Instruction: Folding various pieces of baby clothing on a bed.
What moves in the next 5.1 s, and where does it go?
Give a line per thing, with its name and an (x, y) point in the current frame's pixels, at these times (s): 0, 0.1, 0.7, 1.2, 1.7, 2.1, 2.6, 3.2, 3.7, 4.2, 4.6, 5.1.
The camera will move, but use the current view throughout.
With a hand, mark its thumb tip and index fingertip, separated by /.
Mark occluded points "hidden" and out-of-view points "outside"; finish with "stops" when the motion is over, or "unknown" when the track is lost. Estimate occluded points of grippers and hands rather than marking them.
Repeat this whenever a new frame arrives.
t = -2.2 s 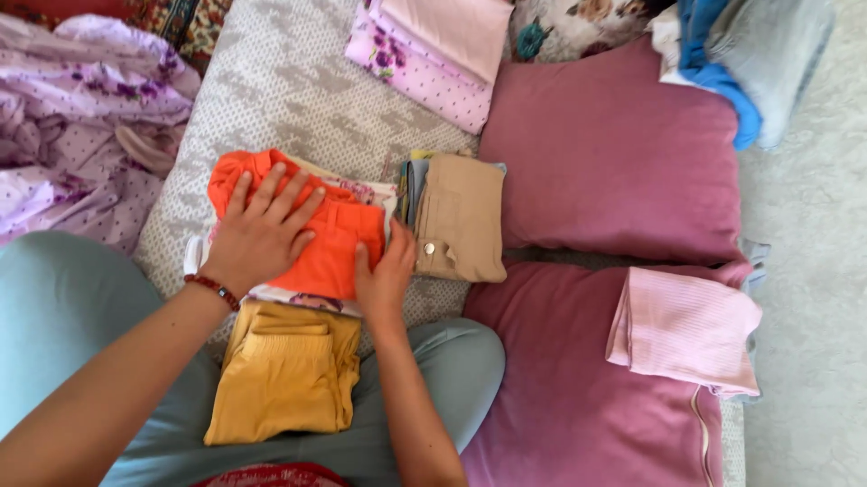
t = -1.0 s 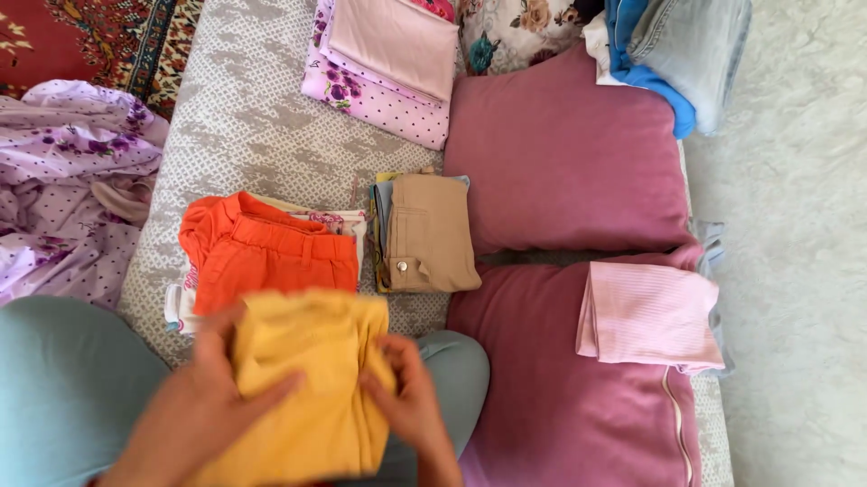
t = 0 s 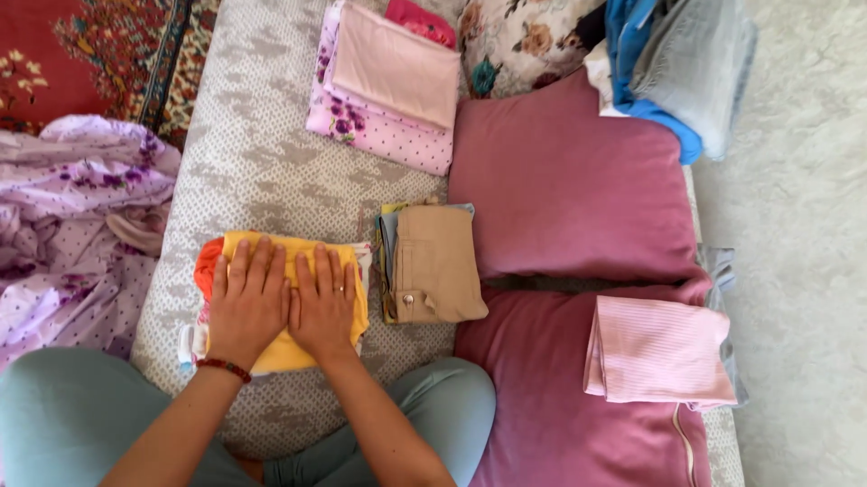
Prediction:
white scarf with blue flowers: hidden hidden outside outside outside outside outside outside outside outside (495, 471) (469, 485)
left hand: (284, 282)/(276, 251) (284, 282)/(278, 249) (387, 300)/(385, 266) (616, 422)/(624, 405) (710, 436)/(732, 402) (702, 429)/(722, 403) (769, 468)/(773, 432) outside outside outside outside/(449, 468) outside/(472, 421)
right hand: (292, 290)/(302, 255) (289, 291)/(300, 257) (364, 341)/(380, 296) (697, 468)/(723, 460) (690, 446)/(736, 452) (705, 451)/(750, 458) outside outside outside outside/(504, 471) (482, 468)/(489, 439) (445, 471)/(458, 440)

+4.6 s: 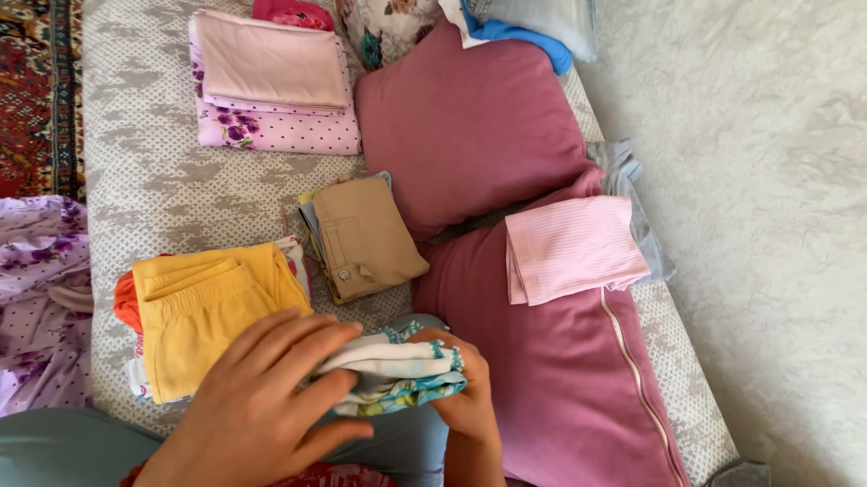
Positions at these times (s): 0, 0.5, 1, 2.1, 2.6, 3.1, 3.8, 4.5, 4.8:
white scarf with blue flowers: (390, 375) (370, 396) (336, 425) (331, 349) (326, 378) (324, 328) (276, 40) (282, 68) (277, 32)
left hand: (364, 429)/(341, 380) (380, 451)/(359, 337) (312, 430)/(327, 388) (238, 335)/(231, 317) (251, 378)/(279, 351) (270, 362)/(268, 329) (246, 56)/(240, 24) (285, 95)/(267, 60) (344, 145)/(338, 100)
right hand: (409, 386)/(411, 360) (379, 399)/(384, 369) (335, 459)/(329, 426) (439, 325)/(453, 311) (409, 363)/(426, 344) (397, 332)/(390, 303) (338, 67)/(330, 32) (299, 99)/(315, 67) (374, 174)/(389, 145)

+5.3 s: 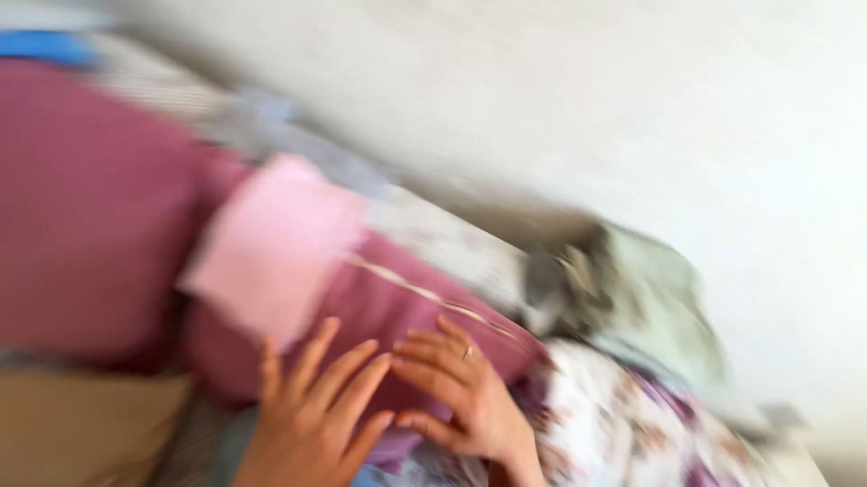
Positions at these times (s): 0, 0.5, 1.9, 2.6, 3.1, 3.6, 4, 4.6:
small dark gray bib: (545, 281) (545, 281) (545, 281) (572, 250) (542, 239) (417, 235) (392, 249) (392, 249)
left hand: (388, 417)/(381, 358) (488, 396)/(488, 348) (494, 284)/(496, 279) (493, 269)/(493, 253) (493, 283)/(501, 274) (409, 366)/(401, 325) (301, 468)/(272, 440) outside
right hand: (397, 422)/(398, 354) (579, 334)/(622, 272) (488, 320)/(487, 286) (496, 298)/(526, 253) (545, 278)/(524, 250) (429, 272)/(426, 223) (292, 415)/(229, 393) outside

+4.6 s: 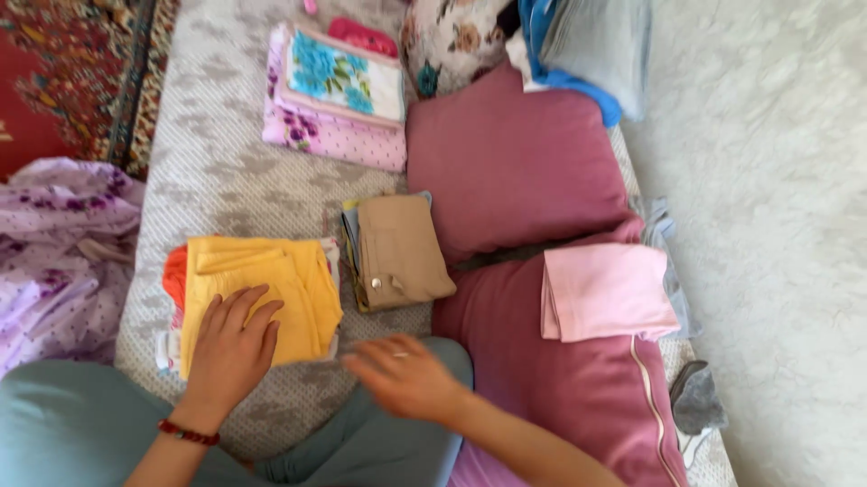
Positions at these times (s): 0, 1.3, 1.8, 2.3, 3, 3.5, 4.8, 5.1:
left hand: (274, 327)/(276, 304) (260, 275)/(257, 247) (241, 279)/(239, 258) (251, 272)/(246, 249) (246, 276)/(241, 250) (293, 273)/(290, 245) (282, 276)/(276, 244) (281, 273)/(277, 241)
right hand: (373, 381)/(351, 357) (265, 292)/(270, 262) (256, 280)/(265, 248) (260, 294)/(266, 263) (254, 298)/(258, 265) (253, 306)/(275, 252) (292, 282)/(298, 247) (290, 279)/(298, 243)

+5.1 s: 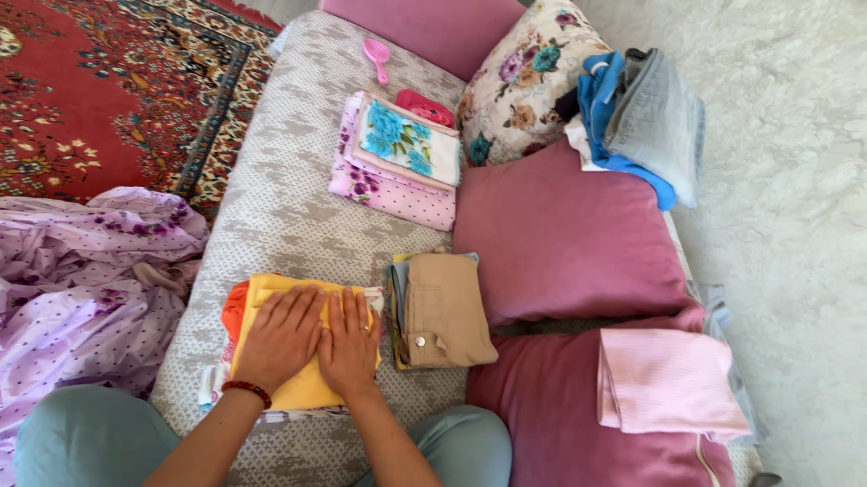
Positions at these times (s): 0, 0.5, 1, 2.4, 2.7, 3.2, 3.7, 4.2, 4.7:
folded light gray garment: (725, 345) (725, 345) (704, 355) (739, 178) (697, 123) (636, 135) (652, 119) stops
left hand: (319, 324)/(319, 292) (465, 275)/(470, 258) (686, 307)/(667, 291) (725, 158)/(714, 91) (682, 94)/(688, 25) (645, 159)/(651, 120) (394, 230)/(393, 210) (323, 321)/(314, 296) (325, 320)/(321, 300)
right hand: (324, 330)/(336, 295) (524, 281)/(542, 243) (689, 384)/(713, 427) (787, 218)/(841, 174) (729, 129)/(805, 106) (649, 143)/(668, 148) (411, 241)/(436, 213) (349, 328)/(368, 299) (323, 347)/(341, 316)

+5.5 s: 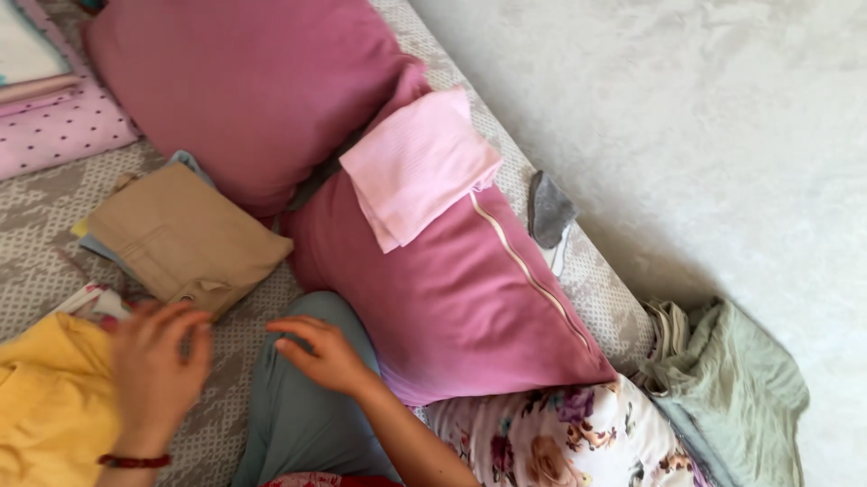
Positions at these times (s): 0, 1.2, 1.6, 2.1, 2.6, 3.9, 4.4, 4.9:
pink ribbed garment: (420, 165) (235, 348) (33, 413) (42, 407) stops
left hand: (204, 327)/(198, 321) (172, 419)/(176, 399) outside outside (52, 416)/outside (45, 418)/outside stops
right hand: (279, 345)/(270, 325) (358, 275)/(273, 277) (159, 349)/(149, 339) (153, 347)/(150, 315) (69, 401)/(32, 367) (65, 399)/(28, 362) (68, 395)/(30, 358) (75, 394)/(42, 356)

